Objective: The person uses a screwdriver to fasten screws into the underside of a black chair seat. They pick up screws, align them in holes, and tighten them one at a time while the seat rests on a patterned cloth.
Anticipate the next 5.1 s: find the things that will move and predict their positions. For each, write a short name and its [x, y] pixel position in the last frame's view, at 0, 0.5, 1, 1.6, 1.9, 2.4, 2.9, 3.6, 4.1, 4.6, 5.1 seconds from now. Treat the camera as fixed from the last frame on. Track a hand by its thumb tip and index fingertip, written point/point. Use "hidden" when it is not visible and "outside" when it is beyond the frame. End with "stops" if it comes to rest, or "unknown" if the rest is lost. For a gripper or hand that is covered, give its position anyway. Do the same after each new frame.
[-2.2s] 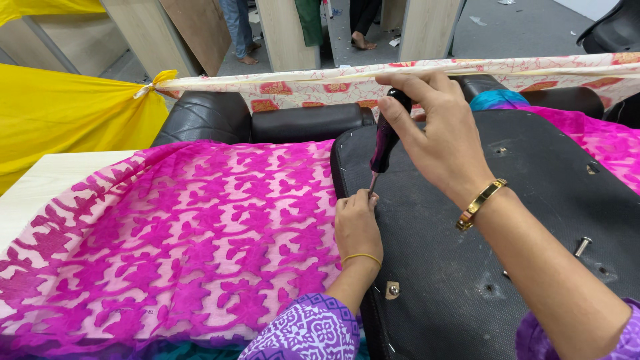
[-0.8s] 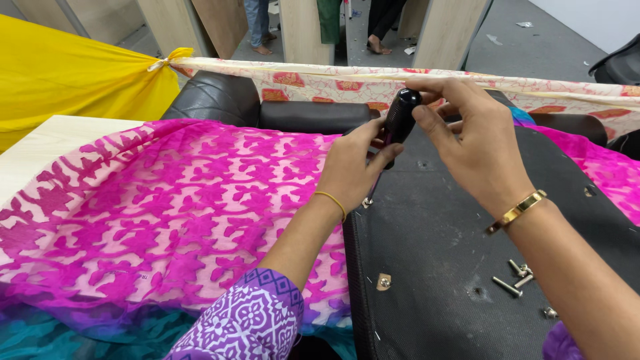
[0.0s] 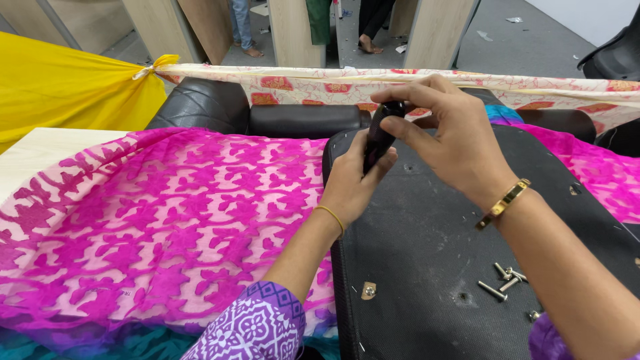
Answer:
black and purple screwdriver: [375, 148] [374, 144] [377, 151] [375, 153] [380, 157] [376, 147] [361, 145] [370, 144] [361, 153] [362, 156] [360, 160]
silver screw: hidden hidden hidden hidden [392, 222] [381, 214] [366, 209] [367, 209] [367, 208] [371, 212] [376, 217]
left hand: [394, 153]/[380, 139] [381, 158]/[370, 142] [392, 160]/[370, 155] [392, 156]/[363, 146] [383, 162]/[365, 150] [384, 154]/[364, 148] [378, 154]/[364, 151] [380, 157]/[367, 154] [374, 162]/[359, 167] [374, 164]/[367, 161] [372, 170]/[348, 159]
right hand: [389, 124]/[380, 94] [399, 112]/[378, 91] [376, 125]/[392, 100] [374, 127]/[400, 98] [385, 139]/[378, 115] [368, 126]/[388, 103] [357, 122]/[375, 99] [366, 111]/[387, 89] [345, 132]/[368, 105] [354, 134]/[362, 99] [369, 130]/[355, 100]

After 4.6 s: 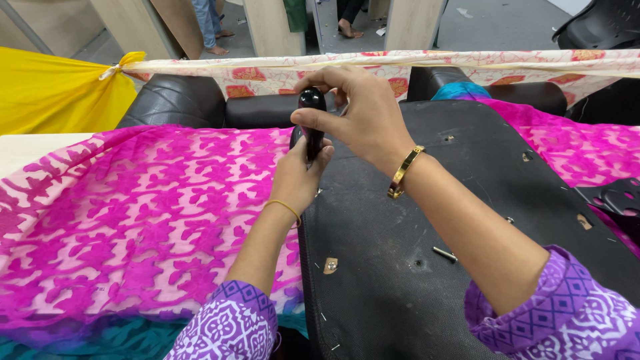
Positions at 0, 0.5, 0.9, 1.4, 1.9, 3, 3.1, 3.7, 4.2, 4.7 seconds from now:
left hand: [330, 147]/[325, 146] [325, 153]/[303, 144] [332, 143]/[312, 143] [336, 144]/[315, 142] [335, 142]/[322, 143] [335, 137]/[323, 143] [329, 141]/[320, 145] [338, 146]/[327, 147] [337, 138]/[325, 139] [336, 141]/[323, 147]
right hand: [296, 119]/[302, 86] [303, 114]/[288, 87] [293, 119]/[320, 92] [299, 108]/[317, 84] [322, 111]/[304, 87] [318, 113]/[295, 84] [319, 115]/[300, 83] [319, 119]/[300, 96] [317, 104]/[312, 78] [305, 115]/[314, 87]

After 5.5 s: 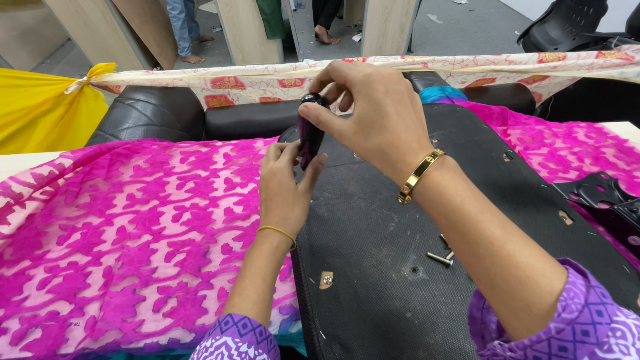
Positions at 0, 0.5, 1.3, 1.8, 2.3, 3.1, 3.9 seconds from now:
black and purple screwdriver: [309, 146] [312, 143] [310, 149] [315, 153] [410, 199] [446, 227] [450, 228]
left hand: [325, 157]/[305, 143] [325, 153]/[306, 137] [323, 155]/[308, 154] [294, 204]/[283, 194] [348, 265]/[311, 226] [391, 316]/[338, 280] [388, 307]/[347, 271]
right hand: [302, 109]/[315, 89] [299, 110]/[303, 93] [294, 128]/[295, 97] [293, 127]/[320, 101] [430, 205]/[449, 185] [472, 274]/[460, 245] [468, 272]/[458, 253]

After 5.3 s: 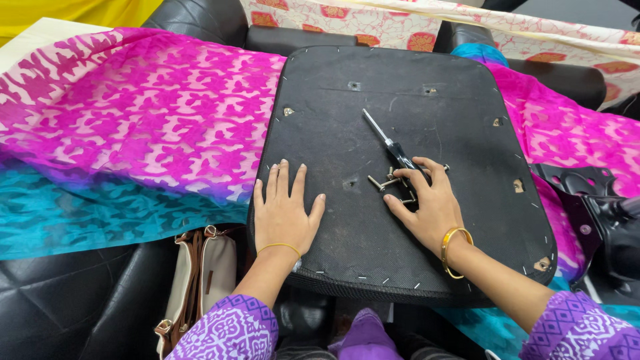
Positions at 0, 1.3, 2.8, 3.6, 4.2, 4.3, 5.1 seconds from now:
black and purple screwdriver: [397, 152] [392, 147] [394, 148] [366, 91] [311, 70] [308, 71] [303, 62]
left hand: [321, 196]/[300, 165] [312, 191]/[293, 163] [320, 197]/[295, 163] [317, 143]/[293, 116] [320, 141]/[297, 112] stops
right hand: [387, 201]/[397, 176] [387, 198]/[389, 172] [390, 196]/[394, 173] [370, 88]/[389, 67] [314, 64]/[327, 41] [310, 65]/[323, 42] [304, 49]/[316, 25]

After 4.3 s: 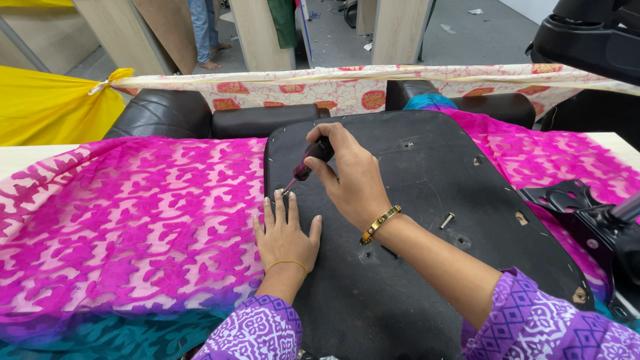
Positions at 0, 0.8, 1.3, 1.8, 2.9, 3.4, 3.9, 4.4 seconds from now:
black and purple screwdriver: [305, 166] [298, 158] [290, 158] [286, 156] [286, 153] stops
right hand: [306, 160]/[315, 138] [297, 146]/[306, 124] [285, 142]/[290, 104] [270, 132]/[284, 115] [274, 128]/[296, 110] [279, 135]/[280, 109] [272, 139]/[270, 102] [268, 131]/[285, 108]

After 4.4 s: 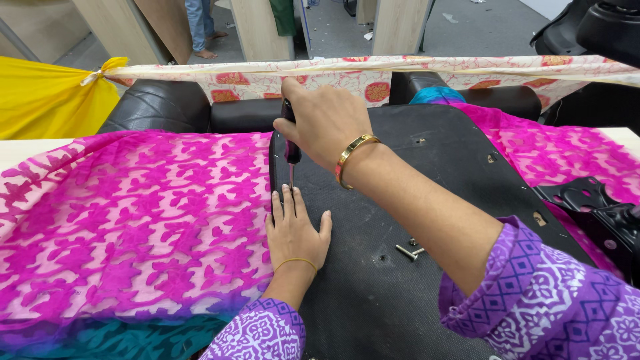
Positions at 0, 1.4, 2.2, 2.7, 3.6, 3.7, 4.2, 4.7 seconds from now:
right hand: [277, 124]/[295, 100] [288, 116]/[307, 94] [280, 117]/[300, 93] [293, 113]/[311, 108] [290, 117]/[306, 95] [289, 117]/[307, 93] [288, 122]/[296, 96] [286, 114]/[304, 95]

